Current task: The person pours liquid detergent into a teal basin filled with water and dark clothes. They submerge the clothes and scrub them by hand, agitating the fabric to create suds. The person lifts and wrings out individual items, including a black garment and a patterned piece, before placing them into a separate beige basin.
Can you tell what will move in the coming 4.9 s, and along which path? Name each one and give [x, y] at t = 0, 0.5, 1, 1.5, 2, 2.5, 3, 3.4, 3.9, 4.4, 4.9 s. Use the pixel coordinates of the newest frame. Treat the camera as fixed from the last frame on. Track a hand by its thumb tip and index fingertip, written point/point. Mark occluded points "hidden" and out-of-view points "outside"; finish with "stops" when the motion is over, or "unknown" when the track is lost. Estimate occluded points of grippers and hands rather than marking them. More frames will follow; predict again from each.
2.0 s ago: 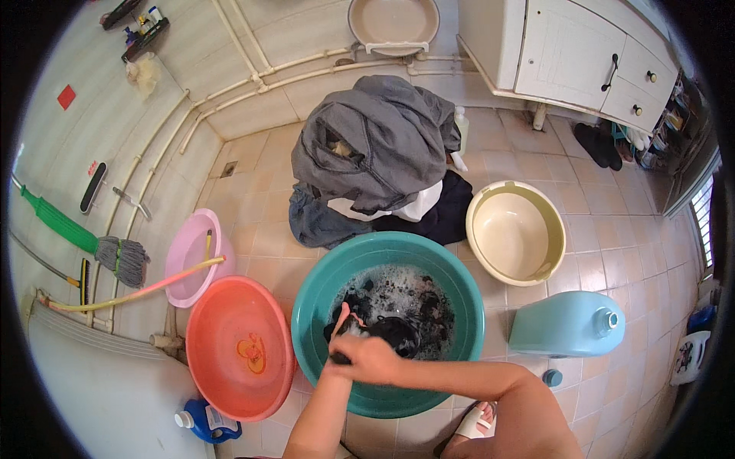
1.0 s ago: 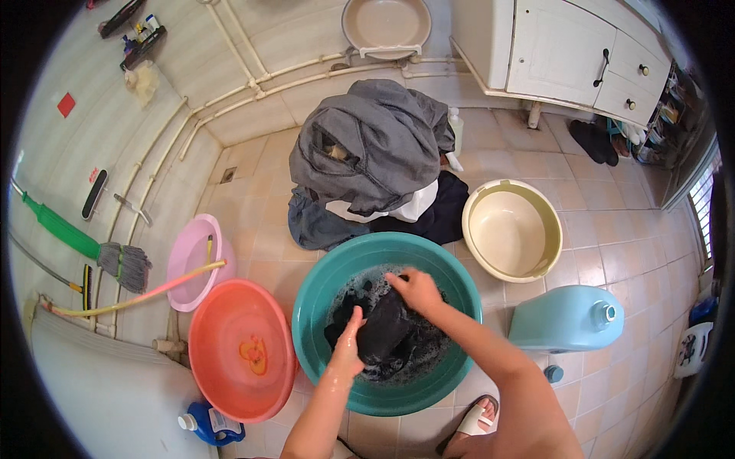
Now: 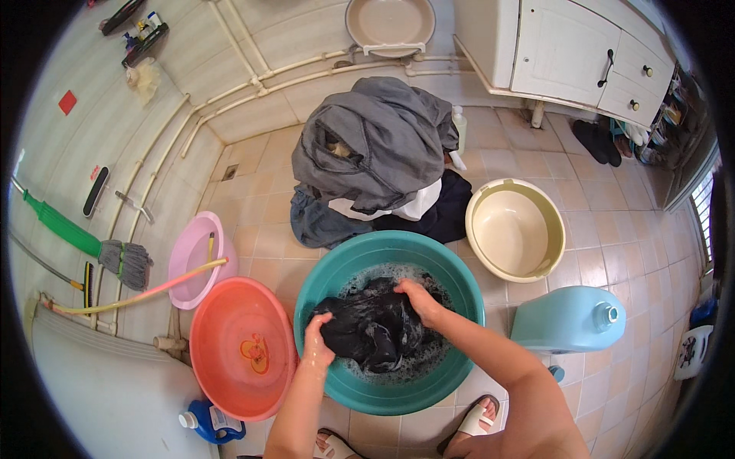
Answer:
black garment with straps and white label: [367, 325] [382, 340] [379, 322] [376, 323] [364, 331] [380, 315] [370, 324] [370, 312] [379, 292] [394, 291] [356, 324]
left hand: [328, 313]/[340, 309] [353, 310]/[364, 307] [343, 304]/[347, 308] [380, 340]/[371, 312] [355, 311]/[355, 303] [343, 298]/[363, 298] [348, 304]/[360, 305] [347, 295]/[350, 285] [337, 310]/[335, 298] [333, 339]/[333, 316] [335, 305]/[342, 287]
right hand: [393, 283]/[394, 281] [356, 311]/[364, 307] [391, 287]/[402, 287] [387, 338]/[376, 329] [374, 320]/[369, 303] [380, 283]/[377, 281] [351, 332]/[364, 332] [392, 272]/[401, 278] [421, 244]/[416, 243] [466, 217]/[474, 221] [382, 330]/[381, 307]

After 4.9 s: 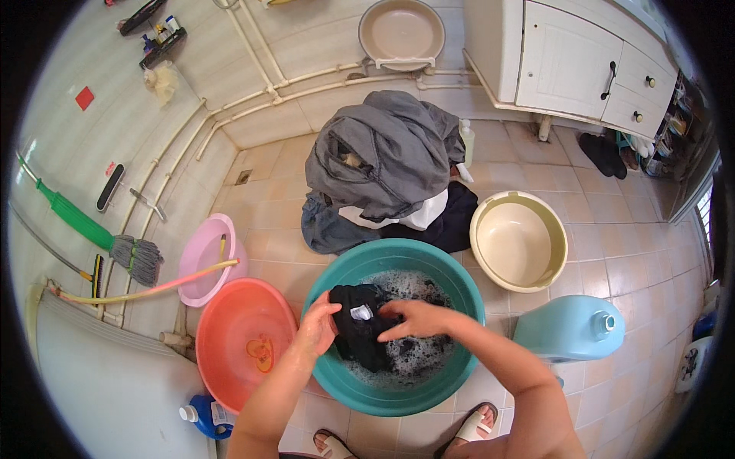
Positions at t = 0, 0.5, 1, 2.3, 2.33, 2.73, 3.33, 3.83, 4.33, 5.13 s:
black garment with straps and white label: [362, 325] [379, 299] [378, 299] [378, 271] [382, 271] [391, 270] [396, 295] [396, 306] [387, 313] [391, 303]
left hand: [342, 304]/[350, 289] [329, 307]/[315, 298] [320, 286]/[309, 281] [328, 298]/[324, 294] [339, 304]/[334, 300] [389, 310]/[389, 298] [379, 324]/[383, 310] [396, 329]/[390, 315] [381, 301]/[399, 310] [374, 310]/[371, 310]
right hand: [386, 331]/[386, 310] [423, 256]/[421, 256] [436, 255]/[439, 247] [406, 214]/[394, 221] [399, 217]/[387, 225] [377, 220]/[363, 224] [432, 310]/[429, 289] [417, 336]/[409, 315] [398, 309]/[393, 297] [415, 294]/[423, 291]

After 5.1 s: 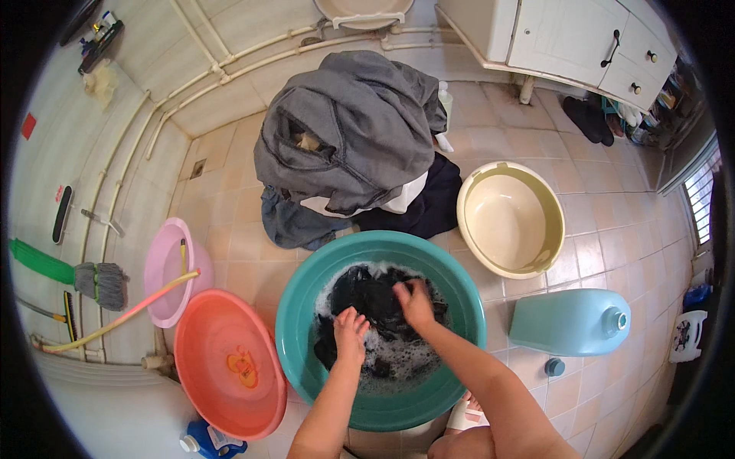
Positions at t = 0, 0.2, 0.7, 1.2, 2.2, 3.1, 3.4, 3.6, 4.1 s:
black garment with straps and white label: [373, 301] [376, 304] [371, 317] [362, 317] [373, 331] [349, 341] [376, 340] [371, 331] [362, 339]
left hand: [355, 312]/[352, 310] [358, 318]/[357, 318] [349, 318]/[365, 312] [356, 321]/[359, 317] [367, 345]/[363, 329] [332, 324]/[350, 317] [346, 320]/[353, 320] [343, 325]/[343, 328] [340, 323]/[353, 319]
right hand: [398, 288]/[407, 281] [396, 302]/[402, 292] [347, 335]/[359, 336] [379, 293]/[384, 300] [379, 293]/[382, 304] [336, 370]/[346, 361] [377, 309]/[386, 310] [383, 315]/[389, 308] [350, 336]/[357, 332]

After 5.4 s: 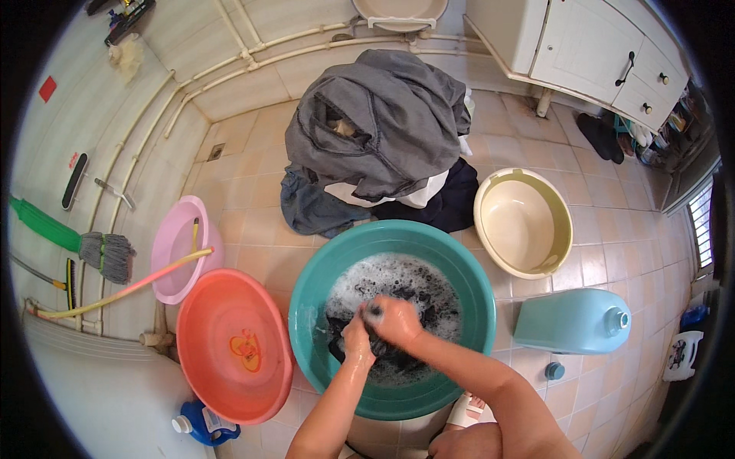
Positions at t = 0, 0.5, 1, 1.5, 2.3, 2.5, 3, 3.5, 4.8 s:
black garment with straps and white label: [377, 327] [387, 307] [353, 321] [385, 301] [365, 315] [357, 348] [374, 316] [385, 317] [400, 340]
left hand: [353, 309]/[368, 308] [413, 337]/[415, 336] [356, 311]/[383, 308] [360, 310]/[359, 299] [341, 301]/[378, 297] [349, 308]/[377, 300] [352, 302]/[345, 292] [376, 313]/[374, 304] [427, 371]/[428, 368]
right hand: [367, 313]/[375, 305] [386, 307]/[406, 282] [367, 338]/[362, 318] [412, 280]/[403, 279] [381, 341]/[372, 322] [370, 383]/[353, 372] [386, 319]/[393, 301] [385, 304]/[371, 310] [376, 324]/[361, 328]

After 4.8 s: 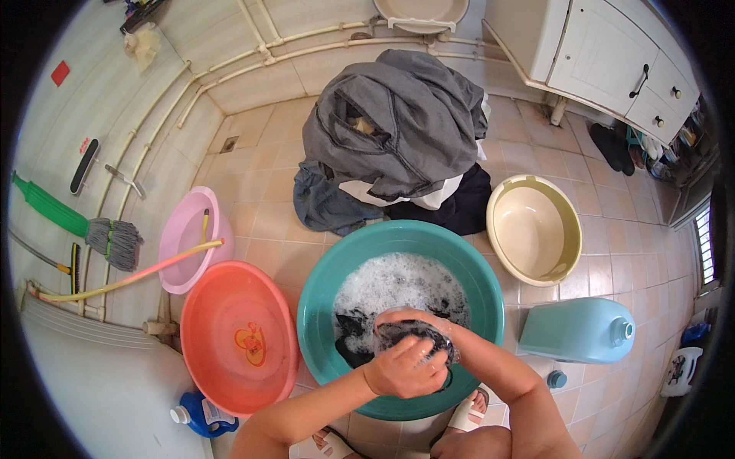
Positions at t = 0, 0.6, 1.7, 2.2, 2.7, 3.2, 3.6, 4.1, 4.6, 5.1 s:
black garment with straps and white label: [411, 340] [390, 355] [521, 232] stops
black and pink patterned garment: hidden hidden [366, 327] [394, 314] [393, 287] [391, 312] [391, 322] [393, 320] [395, 300] [386, 318]
left hand: [436, 372]/[438, 369] [418, 387]/[419, 382] [386, 347]/[376, 329] [360, 305]/[368, 304] [295, 271]/[302, 275] [376, 306]/[368, 305] [365, 298]/[389, 296] [384, 315]/[393, 311] [357, 296]/[349, 286] [349, 326]/[344, 284]
right hand: [387, 323]/[371, 326] [363, 329]/[377, 339] [521, 246]/[530, 238] [421, 330]/[419, 307] [442, 276]/[434, 260] [413, 309]/[417, 294] [368, 349]/[370, 334] [374, 340]/[386, 341] [442, 324]/[448, 326] [405, 301]/[396, 279]

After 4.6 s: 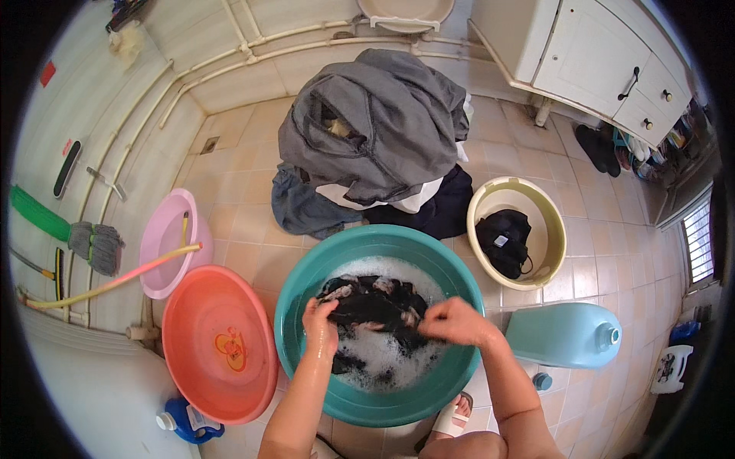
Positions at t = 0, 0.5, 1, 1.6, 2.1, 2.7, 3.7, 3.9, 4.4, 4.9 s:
black and pink patterned garment: [373, 306] [364, 325] [387, 305] [384, 324] [377, 334] [379, 330] [382, 336] [385, 331] [379, 327] [384, 339]
left hand: [335, 302]/[327, 291] [325, 335]/[318, 293] [362, 325]/[354, 301] [339, 300]/[352, 297] [354, 309]/[364, 307] [342, 300]/[354, 314] [351, 311]/[342, 311] [351, 301]/[362, 299] [346, 308]/[357, 305] [353, 314]/[354, 314]
right hand: [421, 331]/[428, 332] [385, 306]/[375, 283] [402, 303]/[404, 285] [337, 338]/[337, 326] [359, 295]/[367, 306] [352, 326]/[357, 318] [395, 300]/[400, 300] [362, 308]/[365, 308] [339, 333]/[353, 339] [386, 314]/[395, 302]

